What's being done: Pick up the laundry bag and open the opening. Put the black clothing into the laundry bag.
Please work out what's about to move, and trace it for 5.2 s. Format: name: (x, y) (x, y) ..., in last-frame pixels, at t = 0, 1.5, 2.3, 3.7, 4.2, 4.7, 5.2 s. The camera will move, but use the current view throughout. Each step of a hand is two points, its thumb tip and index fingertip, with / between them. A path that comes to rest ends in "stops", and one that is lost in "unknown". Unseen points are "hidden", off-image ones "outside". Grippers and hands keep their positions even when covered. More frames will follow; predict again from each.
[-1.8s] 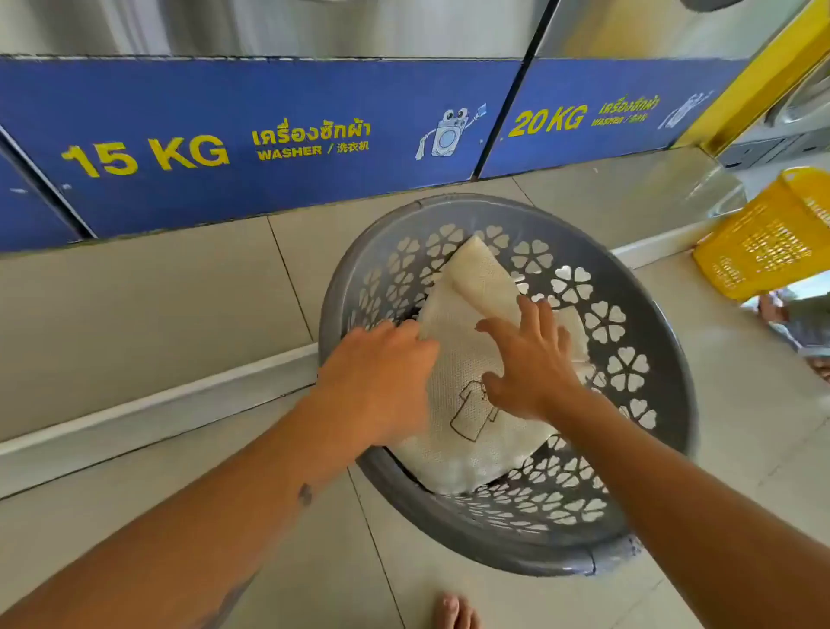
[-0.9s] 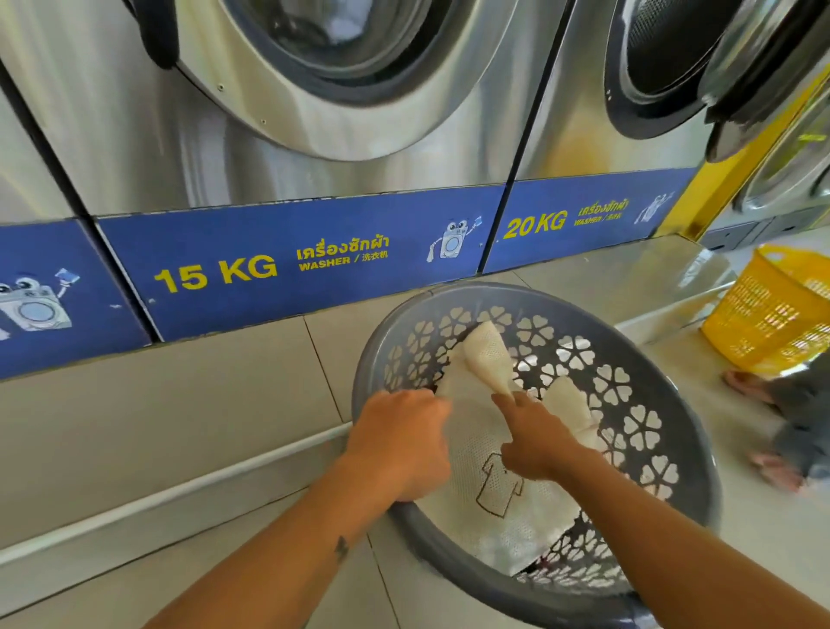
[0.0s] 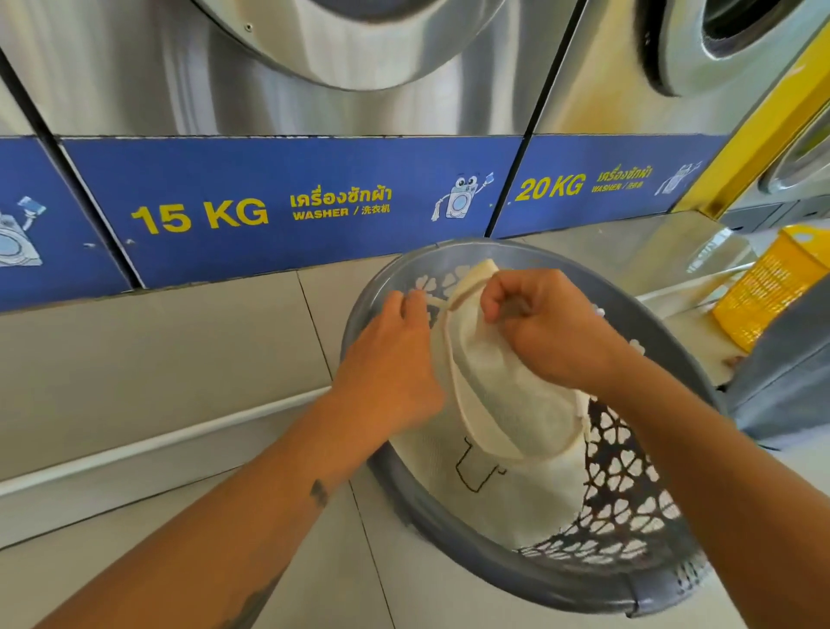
white mesh laundry bag: (499, 415) hidden outside (221, 607) (234, 539) (234, 522) (215, 552)
black garment: hidden (497, 440) (497, 440) (497, 440) (497, 440) (497, 440) (458, 415)

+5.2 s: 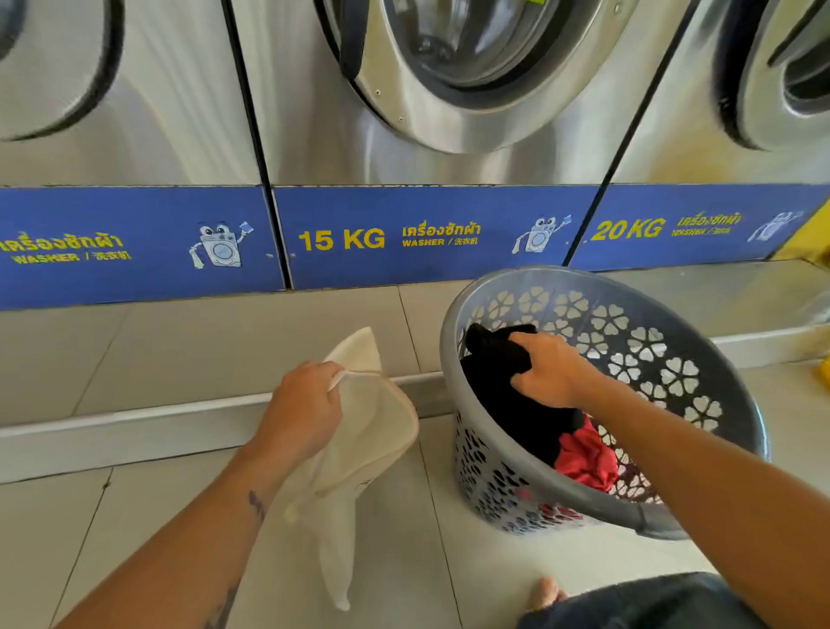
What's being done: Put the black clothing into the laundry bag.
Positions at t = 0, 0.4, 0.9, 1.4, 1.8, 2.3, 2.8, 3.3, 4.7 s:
white mesh laundry bag: (350, 447) (322, 486) (312, 494) (285, 583) (249, 542) (258, 527) (346, 434) (313, 495) (283, 547)
black garment: (521, 389) (526, 389) (487, 326) (300, 476) (328, 528) (318, 574) (359, 552) (373, 530) (345, 568)
left hand: (330, 378)/(345, 381) (295, 428)/(309, 423) (290, 415)/(310, 419) (267, 422)/(285, 450) (275, 416)/(299, 422) (318, 425)/(346, 426) (330, 440)/(356, 437) (326, 423)/(346, 421) (323, 446)/(343, 456)
right hand: (517, 383)/(515, 365) (536, 387)/(531, 356) (509, 319)/(515, 284) (337, 459)/(318, 417) (346, 485)/(318, 437) (323, 516)/(307, 492) (380, 461)/(377, 448) (368, 420)/(399, 411) (347, 523)/(335, 488)

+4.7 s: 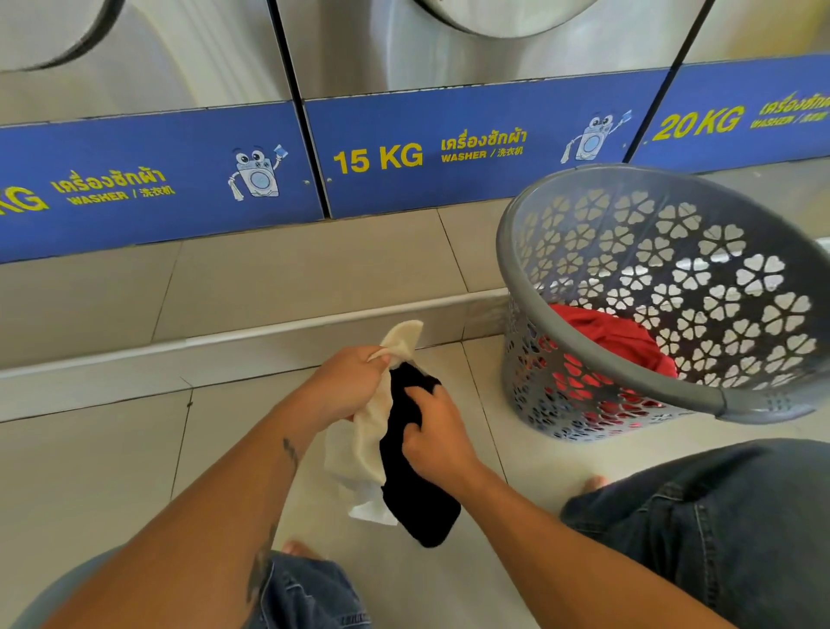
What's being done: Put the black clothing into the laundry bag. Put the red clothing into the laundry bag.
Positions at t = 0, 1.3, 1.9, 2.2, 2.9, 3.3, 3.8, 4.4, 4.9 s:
white mesh laundry bag: (361, 438) (404, 437) (469, 435) (487, 438) (472, 386) (457, 360) (450, 362) (449, 362) (448, 386)
black garment: (415, 460) (431, 406) (481, 388) (492, 387) (476, 352) (465, 336) (454, 334) (453, 338) (453, 350)
red shirt with white trim: (612, 348) (612, 348) (612, 348) (612, 348) (612, 348) (612, 348) (612, 348) (588, 353) (595, 259)
left hand: (388, 351)/(407, 361) (400, 349)/(412, 369) (426, 318)/(470, 323) (447, 307)/(472, 317) (433, 269)/(457, 265) (445, 301)/(451, 289) (438, 306)/(439, 293) (429, 290)/(440, 289) (425, 300)/(437, 290)
right hand: (413, 423)/(398, 394) (434, 403)/(435, 406) (489, 380)/(475, 355) (535, 384)/(517, 364) (585, 338)/(566, 292) (588, 393)/(565, 332) (591, 399)/(569, 336) (592, 345)/(579, 337) (617, 250)/(617, 233)

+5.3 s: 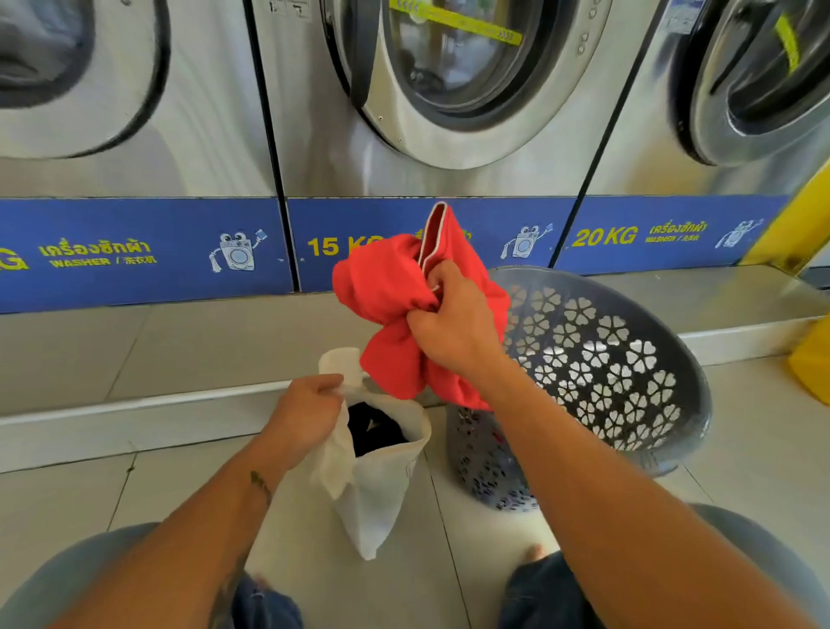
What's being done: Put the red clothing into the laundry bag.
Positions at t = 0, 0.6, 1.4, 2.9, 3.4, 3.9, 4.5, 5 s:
white mesh laundry bag: (373, 464) (332, 483) (324, 468) (304, 435) (290, 423) (289, 436) (296, 432) (277, 441)
black garment: (373, 428) (338, 441) (320, 429) hidden hidden hidden hidden hidden
red shirt with white trim: (418, 309) (420, 381) (378, 424) (344, 467) (344, 473) (340, 475) (333, 444) (315, 477)
left hand: (334, 397)/(343, 376) (300, 395)/(310, 370) (290, 407)/(318, 386) (302, 400)/(319, 385) (272, 388)/(291, 375) (277, 388)/(297, 375) (293, 381)/(313, 368) (288, 383)/(309, 367)
right hand: (417, 317)/(425, 296) (364, 409)/(349, 375) (345, 458)/(347, 449) (315, 464)/(300, 454) (295, 468)/(295, 438) (367, 517)/(375, 441) (362, 430)/(353, 417) (272, 479)/(266, 462)

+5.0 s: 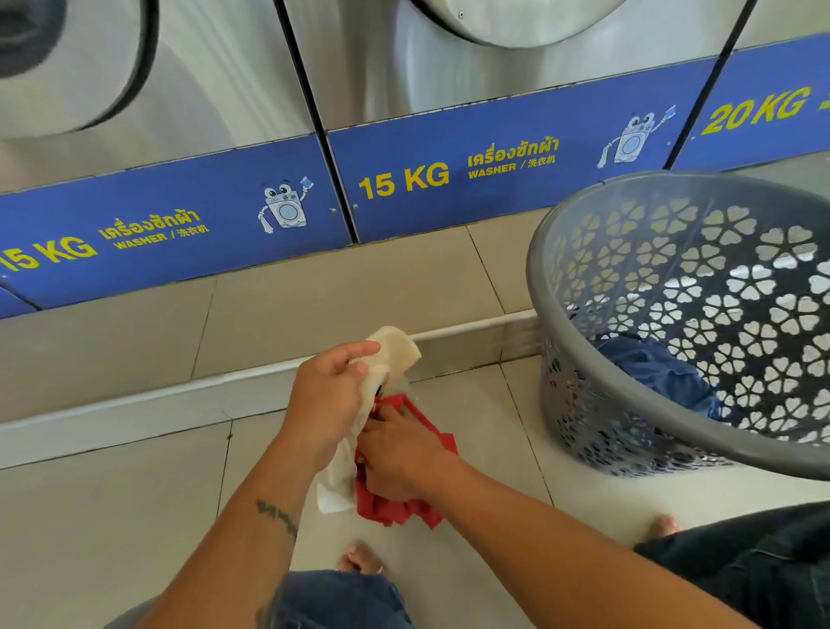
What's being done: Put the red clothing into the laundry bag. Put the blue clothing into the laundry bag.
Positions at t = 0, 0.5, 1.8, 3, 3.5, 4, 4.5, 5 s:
white mesh laundry bag: (357, 434) (415, 429) (420, 493) (445, 498) (431, 463) (471, 457) (508, 468) (506, 432)
black garment: hidden (428, 412) hidden hidden hidden hidden (547, 434) (541, 408)
red shirt with white trim: (405, 467) (488, 443) (424, 440) (437, 456) (436, 423) (472, 408) (510, 424) (503, 400)
left hand: (359, 365)/(381, 344) (378, 373)/(398, 355) (373, 375)/(398, 358) (383, 396)/(411, 379) (379, 364)/(400, 344) (412, 356)/(432, 334) (466, 367)/(474, 339) (474, 329)/(485, 311)
right hand: (358, 464)/(349, 442) (457, 436)/(462, 426) (415, 422)/(424, 378) (467, 474)/(456, 463) (421, 454)/(419, 456) (518, 435)/(507, 434) (636, 327)/(607, 298) (627, 385)/(601, 324)

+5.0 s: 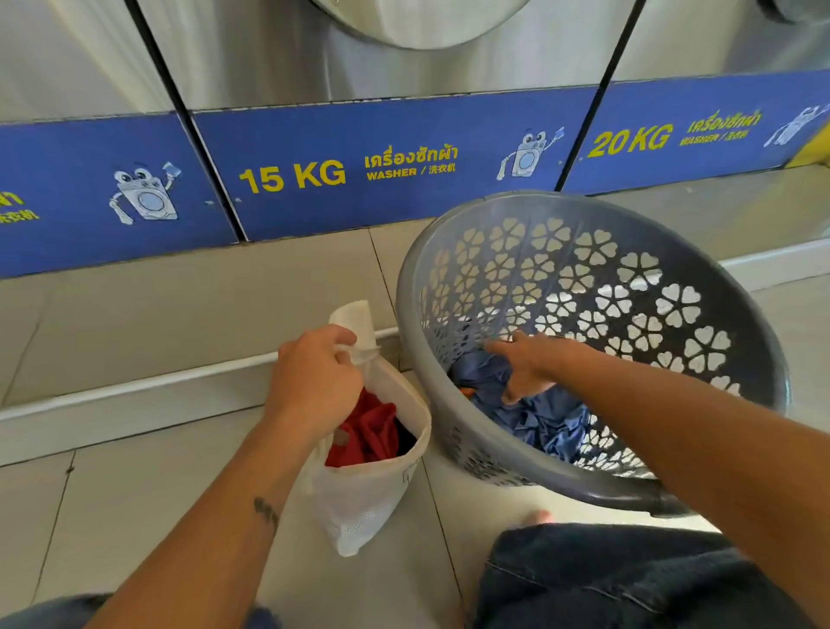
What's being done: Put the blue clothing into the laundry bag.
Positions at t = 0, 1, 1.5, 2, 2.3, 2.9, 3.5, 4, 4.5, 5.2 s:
white mesh laundry bag: (366, 467) (358, 459) (342, 503) (297, 542) (242, 541) (246, 513) (230, 526) (220, 507) (232, 490) (257, 491)
black garment: (405, 438) (385, 418) (384, 461) hidden hidden hidden hidden hidden hidden hidden
red shirt with white trim: (366, 431) (348, 429) (331, 454) (295, 483) hidden hidden hidden (259, 446) (265, 428) hidden
blue garment: (525, 405) (536, 421) (524, 399) (305, 456) (284, 511) (337, 484) (312, 502) (319, 504) (294, 498) (233, 501)
left hand: (336, 352)/(353, 331) (332, 341)/(351, 325) (271, 400)/(300, 373) (210, 431)/(241, 393) (197, 417)/(221, 389) (200, 410)/(239, 385) (203, 412)/(235, 393) (225, 404)/(255, 391) (214, 390)/(242, 375) (196, 403)/(229, 384)
right hand: (504, 402)/(486, 338) (527, 411)/(508, 393) (530, 352)/(500, 313) (312, 426)/(304, 393) (284, 471)/(277, 438) (301, 492)/(309, 475) (300, 474)/(305, 439) (258, 509)/(268, 489) (339, 465)/(334, 423) (240, 476)/(225, 430)

